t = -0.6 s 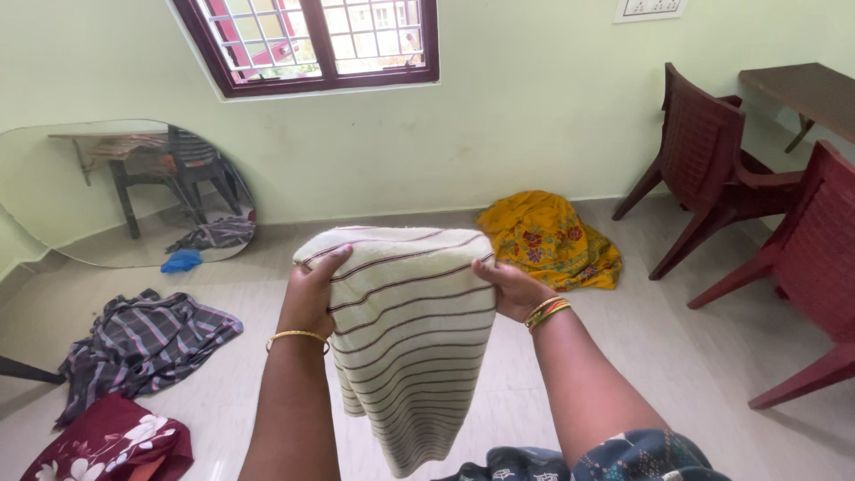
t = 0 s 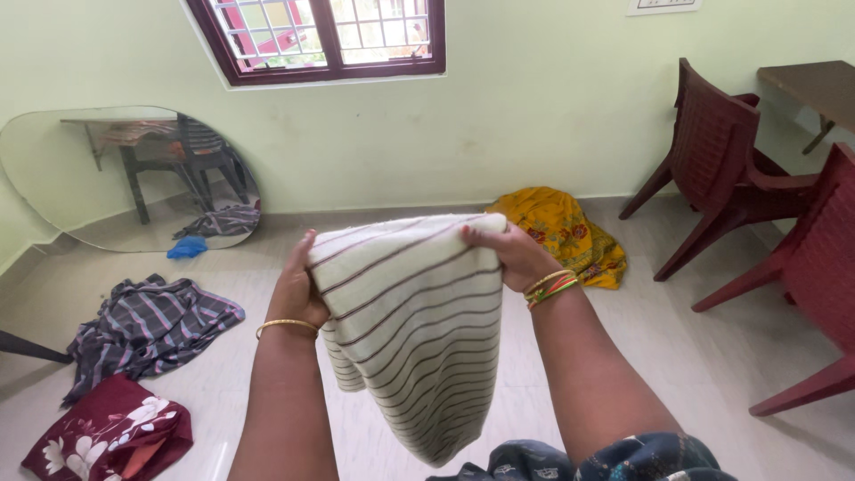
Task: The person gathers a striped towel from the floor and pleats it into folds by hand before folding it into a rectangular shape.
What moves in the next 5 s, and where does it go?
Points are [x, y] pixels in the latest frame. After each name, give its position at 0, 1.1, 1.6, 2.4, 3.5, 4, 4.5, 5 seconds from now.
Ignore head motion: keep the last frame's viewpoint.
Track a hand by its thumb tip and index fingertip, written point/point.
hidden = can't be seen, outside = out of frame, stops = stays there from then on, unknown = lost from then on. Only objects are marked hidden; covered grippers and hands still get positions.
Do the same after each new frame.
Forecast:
cream striped towel: [414, 321] [453, 308] [431, 331] [460, 306] [448, 336] [438, 330] [431, 324] [429, 346]
left hand: [308, 230]/[338, 233] [385, 235]/[391, 235] [356, 246]/[360, 249] [382, 259]/[385, 256] [389, 261]/[368, 243] [389, 256]/[372, 242] [380, 238]/[362, 228] [379, 234]/[337, 232]
right hand: [468, 228]/[458, 226] [534, 215]/[514, 222] [494, 258]/[480, 257] [530, 216]/[506, 220] [504, 258]/[513, 239] [485, 304]/[501, 284] [449, 304]/[453, 257] [427, 287]/[419, 288]

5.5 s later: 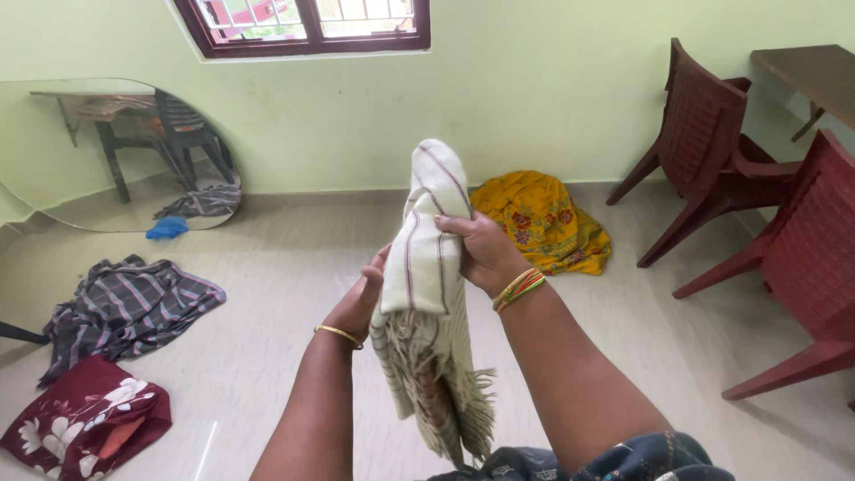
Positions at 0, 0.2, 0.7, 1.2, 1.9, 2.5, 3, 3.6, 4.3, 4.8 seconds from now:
cream striped towel: [430, 294] [424, 273] [417, 244] [436, 257] [421, 312] [388, 322] [376, 334] [380, 326] [387, 337] [389, 292]
left hand: [362, 269]/[403, 244] [367, 282]/[379, 237] [379, 287]/[349, 256] [374, 286]/[374, 269] [390, 253]/[399, 245] [332, 246]/[336, 238] [319, 232]/[324, 224] [323, 244]/[324, 237] [341, 248]/[328, 230] [304, 227]/[298, 207]
right hand: [439, 215]/[429, 208] [446, 200]/[436, 194] [456, 165]/[444, 157] [494, 149]/[479, 142] [499, 197]/[481, 198] [451, 284]/[433, 305] [438, 263]/[426, 259] [447, 260]/[432, 258] [442, 278]/[421, 299] [486, 240]/[443, 246]

